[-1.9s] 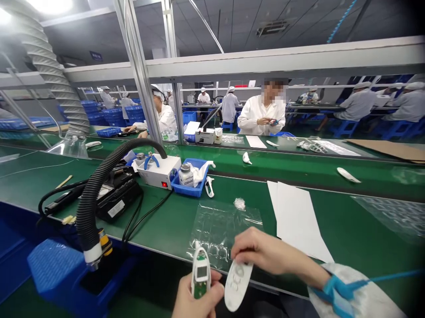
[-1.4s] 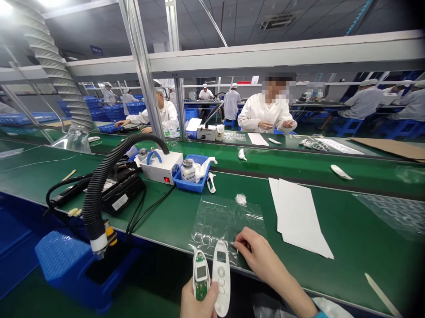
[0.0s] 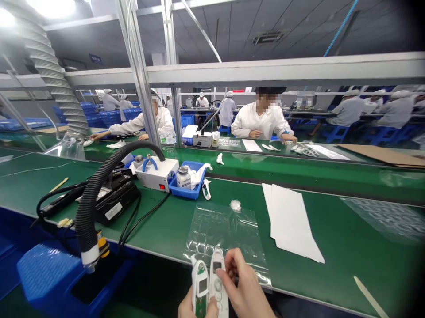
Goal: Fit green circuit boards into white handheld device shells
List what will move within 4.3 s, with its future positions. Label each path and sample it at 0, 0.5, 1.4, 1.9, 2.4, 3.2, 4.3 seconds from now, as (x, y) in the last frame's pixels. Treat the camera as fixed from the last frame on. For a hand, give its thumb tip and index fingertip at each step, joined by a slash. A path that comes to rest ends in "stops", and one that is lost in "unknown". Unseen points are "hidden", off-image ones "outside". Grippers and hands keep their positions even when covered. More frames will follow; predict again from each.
white device body with green circuit board: (160, 293) (110, 305) outside (96, 301) outside outside hidden
white front shell with buttons: (218, 283) (139, 283) (94, 306) (117, 294) outside outside hidden
small clear display lens: (218, 266) (137, 272) (91, 295) (113, 280) (163, 298) hidden hidden
right hand: (218, 267)/(225, 268) (141, 262)/(136, 277) (95, 278)/(92, 305) (119, 270)/(112, 300) (172, 303)/outside outside/(172, 304) unknown

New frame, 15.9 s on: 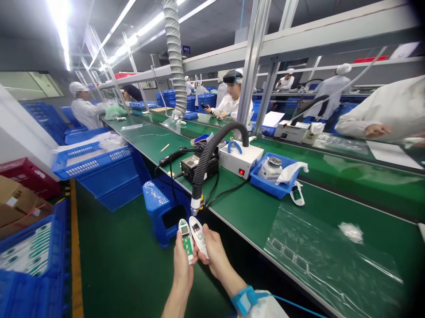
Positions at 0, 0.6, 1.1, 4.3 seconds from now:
white device body with green circuit board: (187, 241) (192, 239) (204, 278) hidden
white front shell with buttons: (199, 238) (219, 253) (251, 293) hidden
small clear display lens: (196, 227) (216, 239) (250, 267) hidden
left hand: (182, 230)/(192, 238) (190, 230)/(203, 234) (208, 261)/(216, 258) unknown
right hand: (202, 221)/(193, 237) (227, 239)/(212, 257) (258, 284)/(235, 282) outside

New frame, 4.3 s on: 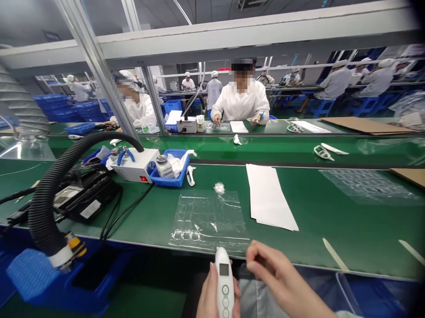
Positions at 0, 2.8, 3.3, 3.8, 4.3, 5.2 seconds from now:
white device body with green circuit board: (323, 153) (279, 149) (261, 157) (239, 167) (215, 226) (183, 269)
white front shell with buttons: (334, 148) (334, 148) (289, 140) (238, 130) (207, 204) (190, 304)
right hand: (250, 255)/(255, 268) (273, 149)/(281, 150) unknown

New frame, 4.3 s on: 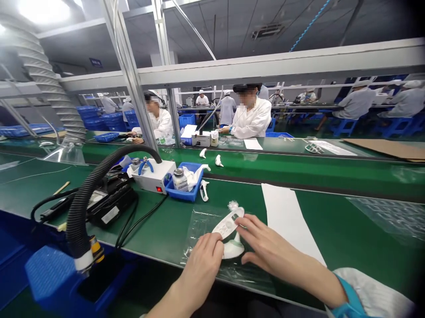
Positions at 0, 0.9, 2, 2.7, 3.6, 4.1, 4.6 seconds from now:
white device body with green circuit board: (231, 249) (197, 293) (168, 304) (175, 300) outside outside outside
white front shell with buttons: (228, 224) outside (186, 305) (194, 299) (146, 310) (87, 305) (81, 312)
small clear display lens: hidden hidden (205, 257) (195, 276) (151, 285) (94, 290) (89, 297)
left hand: (211, 252)/(222, 256) (214, 306)/(215, 305) (187, 299)/(185, 312) (193, 294)/(191, 308) (155, 307)/(158, 309) (67, 306)/(91, 307) (63, 313)/(87, 310)
right hand: (244, 252)/(235, 231) (208, 283)/(205, 293) (209, 251)/(211, 258) (199, 267)/(202, 279) (142, 301)/(147, 311) (101, 280)/(97, 302) (98, 283)/(92, 311)

